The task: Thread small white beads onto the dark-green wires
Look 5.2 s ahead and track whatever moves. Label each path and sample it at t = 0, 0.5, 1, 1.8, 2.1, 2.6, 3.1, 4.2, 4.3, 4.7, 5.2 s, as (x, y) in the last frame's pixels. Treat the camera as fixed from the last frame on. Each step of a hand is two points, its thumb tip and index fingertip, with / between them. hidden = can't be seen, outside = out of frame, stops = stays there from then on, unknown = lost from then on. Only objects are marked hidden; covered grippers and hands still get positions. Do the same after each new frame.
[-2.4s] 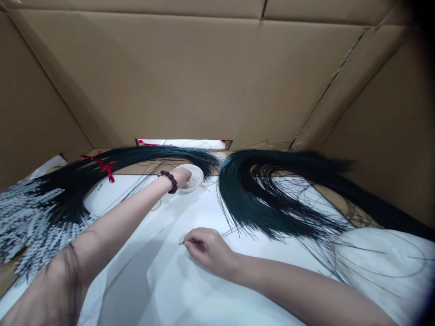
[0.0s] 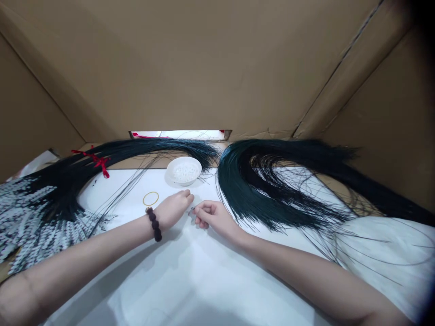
left hand: (188, 204)/(191, 211) (190, 186)/(190, 191) (189, 173)/(187, 174) (187, 169)/(189, 169) (186, 166)/(188, 169) (180, 184)/(184, 185) (185, 198)/(190, 202) (182, 192)/(185, 196) (183, 183)/(187, 187) (192, 175)/(189, 175) (185, 171)/(187, 171)

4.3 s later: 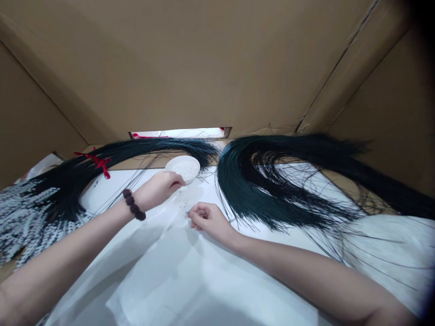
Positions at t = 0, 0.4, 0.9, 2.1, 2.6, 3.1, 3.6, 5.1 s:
dark-green wire: (188, 213) (187, 212) (188, 212) (182, 226) (184, 230) (182, 235) stops
small white bead: hidden hidden hidden hidden (176, 227) (179, 234) stops
left hand: (180, 182)/(185, 186) (191, 174)/(188, 174) (183, 170)/(185, 170) (175, 198)/(178, 203) (175, 219)/(175, 222) (180, 232)/(185, 232) stops
right hand: (190, 214)/(191, 220) (190, 215)/(189, 220) (190, 215)/(189, 219) (186, 227)/(186, 232) (189, 235)/(186, 239) (187, 238)/(185, 243) stops

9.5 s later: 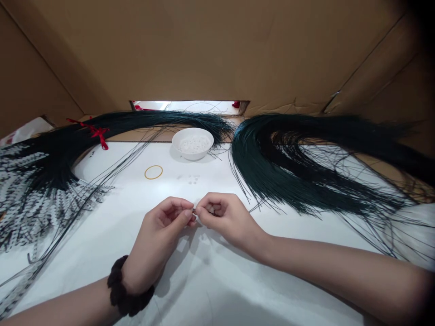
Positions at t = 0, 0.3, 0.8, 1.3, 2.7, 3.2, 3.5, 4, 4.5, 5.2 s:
left hand: (194, 210)/(194, 209) (193, 210)/(192, 210) (194, 210)/(193, 208) (195, 210)/(194, 210) (196, 209)/(201, 211) (193, 213)/(194, 211) (192, 214)/(198, 210) (188, 214)/(189, 209) (183, 203)/(183, 203) (180, 191)/(181, 193)
right hand: (199, 214)/(197, 221) (199, 214)/(199, 221) (198, 212)/(198, 222) (201, 215)/(200, 222) (202, 213)/(200, 220) (197, 209)/(199, 220) (195, 213)/(196, 222) (193, 219)/(195, 222) (193, 214)/(195, 218) (192, 219)/(190, 222)

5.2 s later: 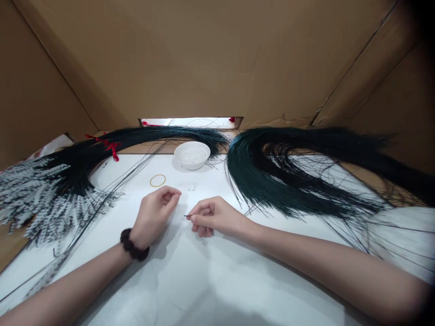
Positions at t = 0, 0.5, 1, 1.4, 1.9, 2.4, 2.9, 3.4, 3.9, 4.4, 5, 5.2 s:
small white bead: (180, 194) (186, 218) (188, 217) (188, 217) (188, 217) (189, 218) (188, 218) (188, 218) (186, 219) hidden hidden hidden
left hand: (180, 196)/(182, 198) (186, 215)/(189, 216) (188, 214)/(192, 216) (189, 214)/(193, 219) (189, 215)/(193, 216) (189, 216)/(192, 218) (189, 216)/(191, 219) (190, 216)/(191, 219) (188, 218)/(192, 219) (187, 217)/(185, 219) (182, 186)/(184, 185) (185, 186)/(187, 191)

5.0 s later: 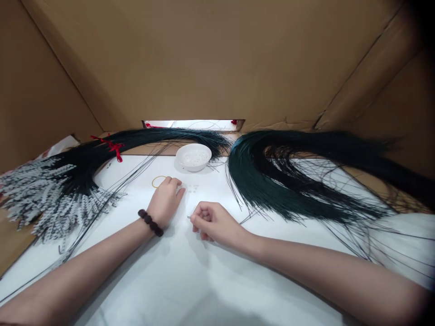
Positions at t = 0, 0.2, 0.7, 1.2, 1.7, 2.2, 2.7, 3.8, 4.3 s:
dark-green wire: (189, 217) (192, 216) (194, 212) (195, 212) (195, 211) (196, 212) (195, 212) (193, 215) (194, 216)
left hand: (184, 187)/(185, 187) (186, 187)/(188, 193) (193, 213)/(195, 214) (194, 212)/(197, 214) (196, 212)/(199, 213) (196, 212)/(198, 214) (195, 212)/(199, 214) (192, 214)/(195, 216) (192, 212)/(194, 213)

